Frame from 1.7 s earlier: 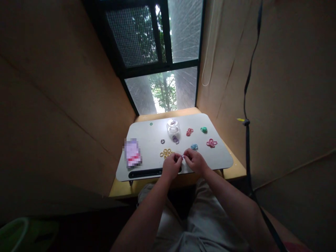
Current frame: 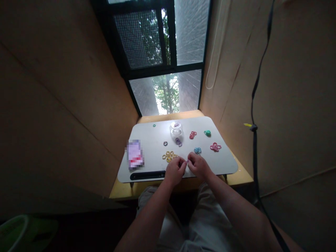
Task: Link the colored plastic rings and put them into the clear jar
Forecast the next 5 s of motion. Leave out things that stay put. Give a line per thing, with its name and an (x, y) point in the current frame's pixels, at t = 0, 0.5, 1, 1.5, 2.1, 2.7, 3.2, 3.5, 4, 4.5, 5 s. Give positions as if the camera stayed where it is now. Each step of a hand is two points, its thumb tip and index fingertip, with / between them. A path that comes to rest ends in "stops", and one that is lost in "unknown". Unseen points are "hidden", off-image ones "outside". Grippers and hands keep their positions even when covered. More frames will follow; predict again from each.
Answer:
right hand: (189, 161)/(190, 163) (188, 161)/(189, 163) (189, 159)/(190, 162) (188, 160)/(189, 163) (188, 159)/(189, 163) (189, 158)/(190, 162) (187, 162)/(185, 158) (187, 163)/(184, 157) (187, 162)/(183, 157) (187, 161)/(185, 162) (188, 161)/(186, 163)

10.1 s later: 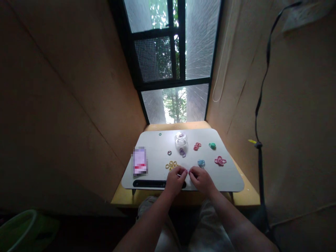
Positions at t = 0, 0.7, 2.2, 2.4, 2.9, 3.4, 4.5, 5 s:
small purple ring: (187, 172) (181, 151) (181, 155) stops
small green ring: (160, 134) (160, 134) (158, 134) (168, 142) (190, 168) (190, 168) (189, 173) (190, 174)
left hand: (186, 171)/(187, 174) (182, 151)/(182, 150) (157, 137)/(159, 136) (163, 141)/(165, 140) (189, 168)/(190, 168) (191, 170)/(191, 168) (190, 178)/(186, 177) (191, 177)/(188, 180)

